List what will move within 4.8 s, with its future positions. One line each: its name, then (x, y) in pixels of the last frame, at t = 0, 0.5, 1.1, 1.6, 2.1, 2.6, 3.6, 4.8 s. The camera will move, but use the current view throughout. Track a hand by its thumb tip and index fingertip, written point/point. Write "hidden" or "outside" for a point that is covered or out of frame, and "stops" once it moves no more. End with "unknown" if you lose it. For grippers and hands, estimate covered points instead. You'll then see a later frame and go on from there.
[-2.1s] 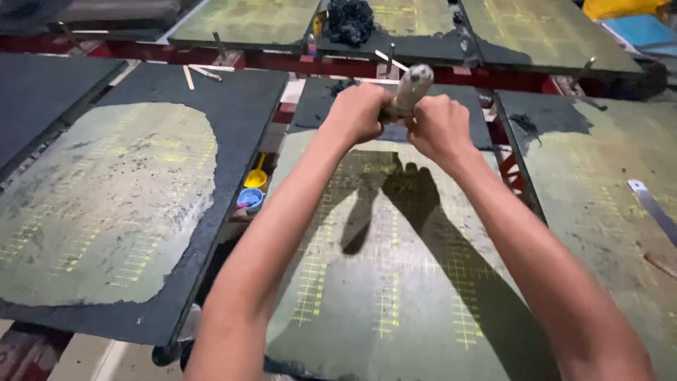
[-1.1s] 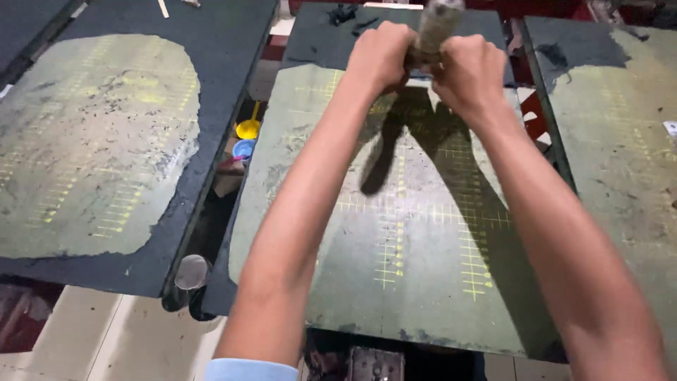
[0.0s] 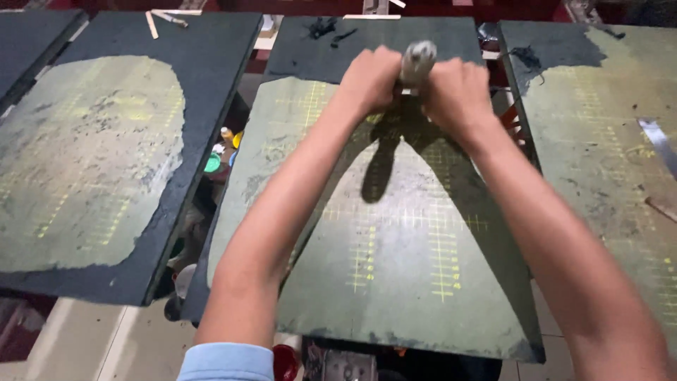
metal scraper with a worn white handle: (415, 71) (414, 74) (417, 117) (423, 76) (408, 116) (446, 74) (452, 82) (462, 55)
left hand: (391, 85)/(392, 79) (388, 75)/(388, 83) (398, 115)/(397, 104) (409, 96)/(405, 84) (396, 91)/(394, 102) (409, 84)/(418, 82) (424, 88)/(429, 86) (435, 84)/(433, 75)
right hand: (439, 87)/(438, 91) (420, 91)/(433, 89) (428, 102)/(430, 106) (439, 92)/(435, 92) (430, 100)/(425, 104) (472, 88)/(467, 94) (470, 92)/(466, 100) (462, 87)/(467, 78)

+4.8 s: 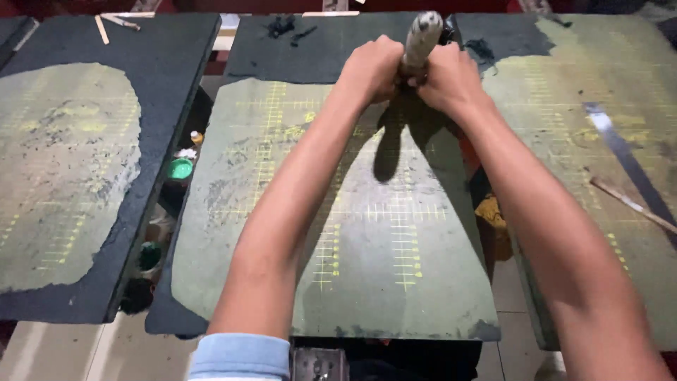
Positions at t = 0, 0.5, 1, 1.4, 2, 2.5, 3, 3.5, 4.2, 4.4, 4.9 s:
metal scraper with a worn white handle: (417, 51) (428, 98) (445, 70) (427, 90) (433, 95) (438, 90) (443, 78) (449, 66) (453, 48) (420, 74) (415, 43)
left hand: (394, 81)/(391, 72) (402, 89)/(406, 95) (394, 89)/(401, 88) (404, 99)/(413, 83) (404, 104)/(414, 89) (416, 92)/(420, 82) (416, 101)/(428, 76) (424, 92)/(435, 70) (419, 74)/(421, 66) (398, 92)/(397, 77) (393, 74)/(392, 68)
right hand: (420, 82)/(424, 73) (431, 97)/(430, 97) (454, 93)/(457, 96) (440, 95)/(434, 91) (446, 100)/(441, 90) (455, 91)/(452, 92) (457, 86)/(462, 87) (457, 80)/(460, 79) (459, 93)/(463, 88) (433, 89)/(437, 93) (423, 77)/(432, 75)

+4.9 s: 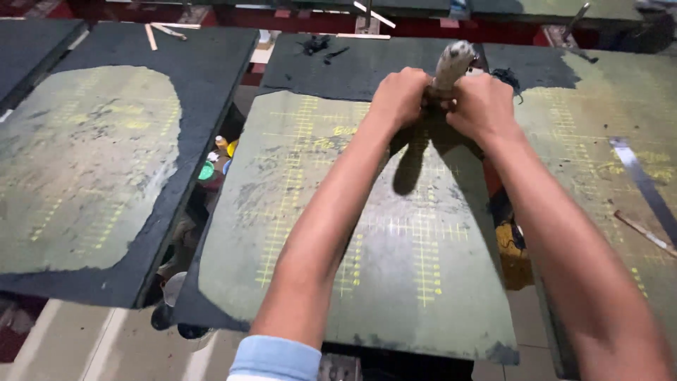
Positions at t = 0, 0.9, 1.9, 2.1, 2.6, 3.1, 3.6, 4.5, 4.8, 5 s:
metal scraper with a worn white handle: (446, 74) (346, 107) (280, 71) (270, 91) (263, 68) (268, 91) (262, 84) (276, 90) (270, 100) (272, 82)
left hand: (422, 101)/(422, 96) (337, 113)/(339, 107) (267, 87)/(267, 88) (263, 92)/(272, 93) (255, 91)/(258, 92) (245, 95)/(249, 96) (234, 88)/(241, 98) (248, 95)/(251, 102) (255, 98)/(256, 88) (248, 79)/(252, 77)
right hand: (452, 106)/(461, 105) (369, 115)/(369, 109) (301, 85)/(308, 85) (290, 103)/(297, 102) (276, 88)/(283, 90) (281, 98)/(285, 102) (275, 93)/(285, 95) (282, 98)/(291, 103) (264, 91)/(275, 99) (283, 93)/(286, 87)

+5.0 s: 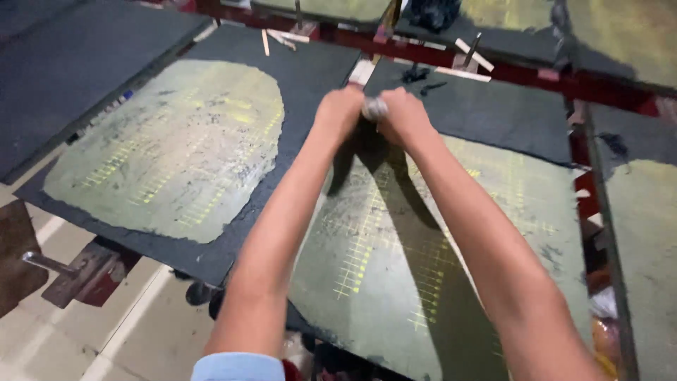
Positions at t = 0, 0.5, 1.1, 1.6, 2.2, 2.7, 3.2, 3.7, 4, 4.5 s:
metal scraper with a worn white handle: (373, 109) (366, 121) (383, 98) (385, 85) (409, 112) (444, 157) (436, 177) (456, 171) (494, 211) (474, 156)
left hand: (351, 102)/(355, 101) (370, 122)/(372, 119) (376, 117)/(379, 111) (388, 109)/(384, 106) (395, 131)/(400, 122) (424, 158)/(433, 141) (436, 156)/(431, 154) (441, 148)/(442, 151) (477, 214)/(474, 199) (417, 136)/(419, 133)
right hand: (382, 121)/(387, 116) (392, 140)/(392, 134) (406, 129)/(407, 131) (402, 118)/(407, 116) (437, 138)/(432, 138) (459, 157)/(460, 159) (460, 167)/(460, 162) (469, 189)/(480, 188) (496, 265)/(508, 245) (474, 179)/(472, 189)

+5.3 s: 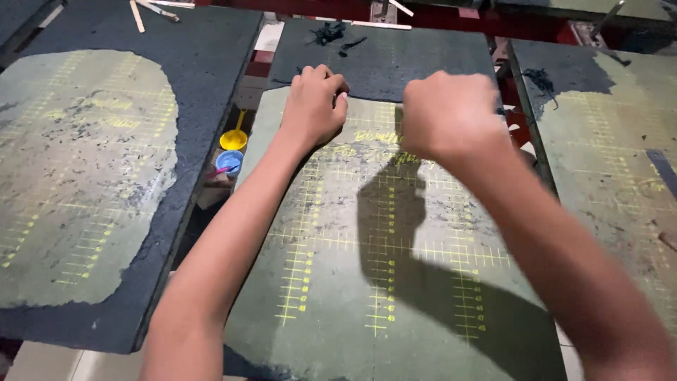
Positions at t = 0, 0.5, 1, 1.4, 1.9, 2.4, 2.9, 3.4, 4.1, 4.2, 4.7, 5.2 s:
metal scraper with a worn white handle: (436, 119) (452, 120) (445, 108) (455, 117) (454, 113) (493, 140) (496, 131) (582, 150) (499, 130) (492, 128) (500, 136) (487, 153)
left hand: (343, 94)/(344, 91) (343, 101)/(343, 97) (344, 99)/(346, 95) (343, 97)/(346, 94) (346, 100)/(345, 97) (343, 101)/(346, 99) (441, 107)/(446, 98) (476, 112)/(474, 106) (503, 71)/(498, 58) (488, 91)/(502, 60) (472, 146)/(494, 131) (470, 144)/(478, 126)
right hand: (431, 123)/(433, 135) (479, 111)/(490, 118) (470, 126)/(468, 133) (480, 133)/(484, 131) (456, 158)/(459, 161) (505, 188)/(497, 159) (500, 173)/(498, 171) (643, 167)/(603, 149) (516, 158)/(513, 159) (509, 161)/(505, 162) (574, 140)/(542, 128) (501, 137)/(499, 131)

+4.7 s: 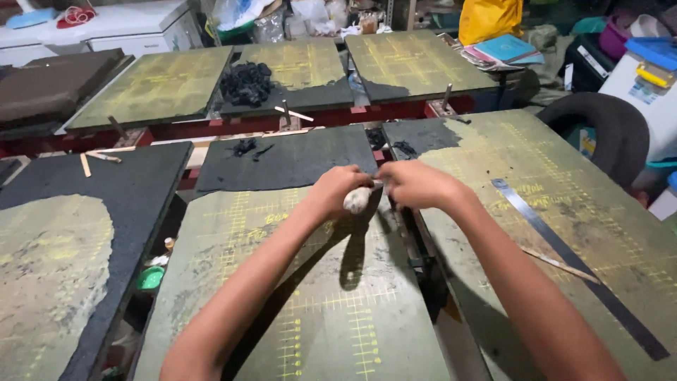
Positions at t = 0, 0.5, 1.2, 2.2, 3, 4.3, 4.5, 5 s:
metal scraper with a worn white handle: (363, 195) (372, 208) (372, 189) (375, 177) (372, 180) (381, 170) (376, 174) (354, 179)
left hand: (356, 205)/(367, 191) (355, 204)/(357, 190) (357, 181)/(358, 174) (357, 179)/(357, 175) (358, 189)/(354, 178) (361, 179)/(362, 172) (356, 188)/(354, 181) (332, 184)/(331, 179)
right hand: (393, 188)/(381, 184) (381, 194)/(377, 189) (373, 184)/(370, 175) (378, 189)/(369, 172) (383, 182)/(375, 177) (391, 181)/(394, 175) (391, 185)/(386, 179) (365, 192)/(358, 182)

